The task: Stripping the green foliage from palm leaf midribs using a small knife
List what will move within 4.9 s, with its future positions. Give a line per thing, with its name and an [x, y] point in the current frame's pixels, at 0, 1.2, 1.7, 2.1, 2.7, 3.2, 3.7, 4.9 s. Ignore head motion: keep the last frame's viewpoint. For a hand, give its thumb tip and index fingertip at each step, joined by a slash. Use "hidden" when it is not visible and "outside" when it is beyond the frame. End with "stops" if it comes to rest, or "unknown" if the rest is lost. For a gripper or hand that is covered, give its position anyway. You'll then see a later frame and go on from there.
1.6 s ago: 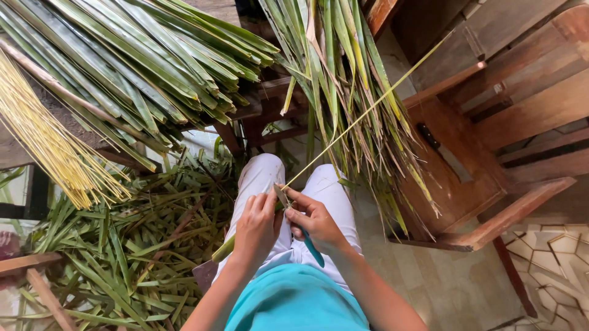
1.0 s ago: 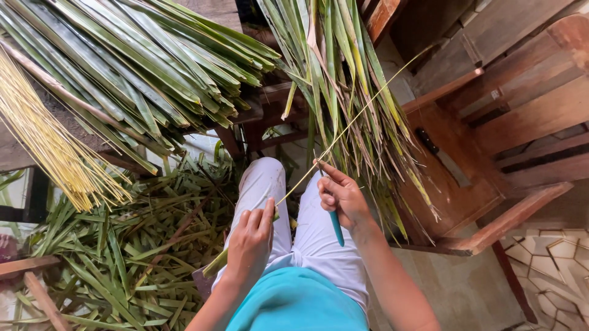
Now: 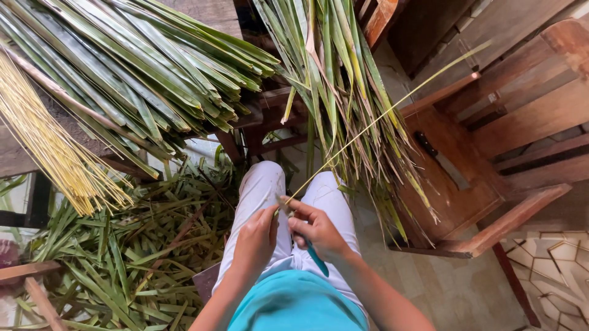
small knife with teal handle: [304, 239] [311, 240] [328, 220] [331, 211] [343, 206] [312, 236] [343, 205] [310, 242]
thin palm leaf midrib: [350, 143] [342, 144] [320, 167] [314, 171] [331, 161] [324, 161] [323, 167] [351, 131]
left hand: [275, 219]/[278, 208] [267, 228]/[275, 210] [258, 234]/[266, 217] [253, 238]/[258, 223] [246, 241]/[256, 226] [263, 227]/[264, 213] [254, 236]/[257, 229] [282, 232]/[287, 214]
right hand: [289, 220]/[284, 195] [293, 220]/[283, 205] [314, 199]/[300, 183] [319, 189]/[309, 172] [333, 181]/[324, 162] [296, 212]/[286, 190] [333, 180]/[324, 161] [296, 216]/[289, 198]

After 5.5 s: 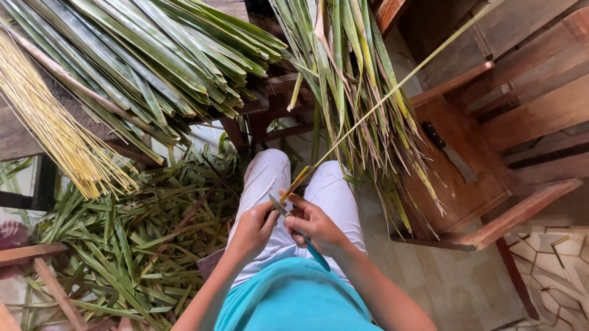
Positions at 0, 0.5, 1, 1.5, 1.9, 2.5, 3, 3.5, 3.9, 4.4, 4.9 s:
small knife with teal handle: [302, 235] [303, 233] [309, 229] [307, 223] [302, 207] [332, 202] [312, 222] [315, 225] [345, 193] [312, 228] [325, 200]
thin palm leaf midrib: [366, 116] [378, 134] [393, 141] [405, 132] [383, 123] [340, 151] [365, 119] [370, 102] [352, 133] [362, 120] [339, 131]
left hand: [279, 212]/[281, 213] [276, 212]/[277, 209] [287, 208]/[287, 200] [294, 208]/[296, 199] [292, 206]/[294, 203] [279, 216]/[285, 204] [288, 203]/[292, 189] [287, 209]/[295, 205] [279, 223]/[285, 221] [285, 211]/[289, 194] [276, 220]/[284, 195]
right hand: [287, 218]/[283, 194] [289, 212]/[284, 190] [293, 205]/[288, 195] [299, 217]/[294, 204] [296, 208]/[293, 206] [322, 184]/[321, 168] [299, 205]/[295, 183] [301, 204]/[299, 184] [334, 172]/[332, 150] [296, 209]/[291, 183] [311, 187]/[310, 165]

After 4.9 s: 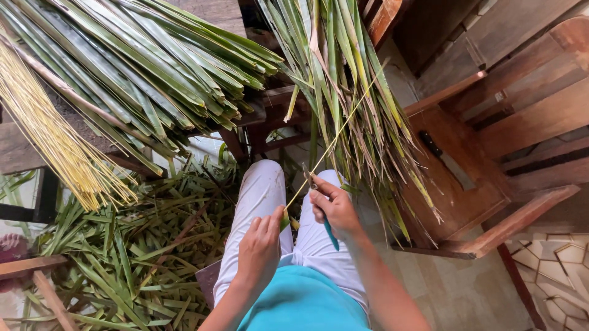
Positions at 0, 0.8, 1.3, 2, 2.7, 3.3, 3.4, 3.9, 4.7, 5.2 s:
small knife with teal handle: [321, 210] [314, 236] [319, 229] [317, 230] [320, 230] [318, 231] [331, 223] [313, 229] [317, 235] [349, 199]
thin palm leaf midrib: [333, 142] [348, 132] [344, 148] [350, 144] [344, 152] [342, 151] [342, 153] [340, 151] [327, 161] [276, 186]
left hand: [273, 230]/[280, 205] [278, 226]/[282, 203] [273, 234]/[281, 213] [267, 232]/[279, 220] [259, 234]/[270, 218] [256, 232]/[271, 226] [254, 234]/[267, 229] [275, 219]/[285, 209] [268, 224]/[277, 215] [245, 222]/[255, 217]
right hand: [307, 197]/[306, 175] [299, 212]/[290, 192] [305, 205]/[298, 185] [304, 207]/[293, 190] [307, 205]/[295, 188] [304, 207]/[293, 191] [316, 195]/[304, 182] [299, 207]/[294, 191] [304, 206]/[295, 189] [349, 171]/[342, 158]

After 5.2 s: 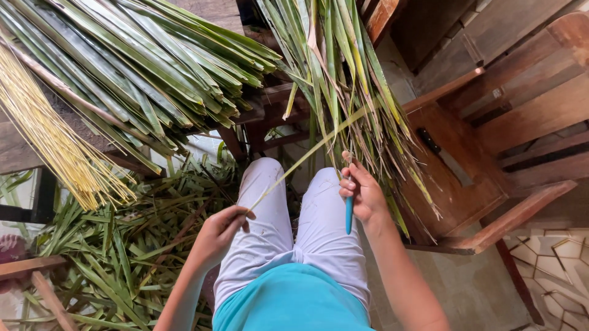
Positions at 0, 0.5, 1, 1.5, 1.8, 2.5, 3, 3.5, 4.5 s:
small knife with teal handle: [349, 195] [300, 246] [308, 225] [310, 224] [306, 212] [326, 197] [318, 221] stops
thin palm leaf midrib: [276, 182] [194, 187] [210, 243] [269, 217] [277, 214] [276, 214] [289, 205] stops
left hand: [245, 219]/[255, 213] [242, 186]/[248, 182] [265, 229]/[265, 213] [294, 202]/[300, 200] [296, 204]/[300, 202] [281, 214]/[285, 213] [293, 205]/[297, 205] [289, 201]/[295, 205] [290, 207]/[294, 209]
right hand: [349, 167]/[342, 154] [289, 218]/[282, 200] [300, 203]/[296, 183] [302, 209]/[298, 190] [303, 210]/[300, 190] [320, 189]/[326, 156] [307, 200]/[301, 191] [299, 205]/[296, 185] [301, 204]/[297, 187]

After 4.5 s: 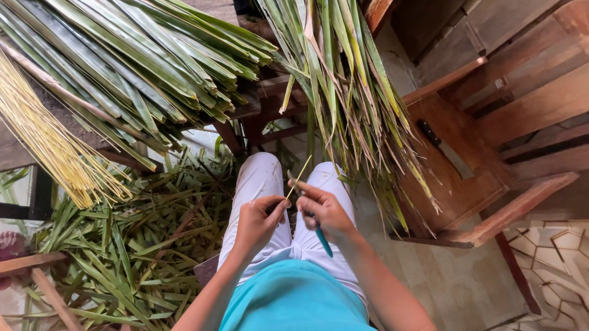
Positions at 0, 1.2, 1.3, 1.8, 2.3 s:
small knife with teal handle: [313, 221] [308, 229] [312, 224] [311, 229] [328, 207]
thin palm leaf midrib: [285, 199] [285, 196] [284, 196] [283, 199] [275, 209]
left hand: [286, 203]/[291, 205] [283, 203]/[289, 206] [283, 204]/[288, 207] [282, 205]/[286, 206] [277, 213]/[280, 216]
right hand: [298, 200]/[294, 183] [294, 208]/[290, 188] [297, 203]/[291, 185] [296, 207]/[291, 185] [312, 189]/[299, 171]

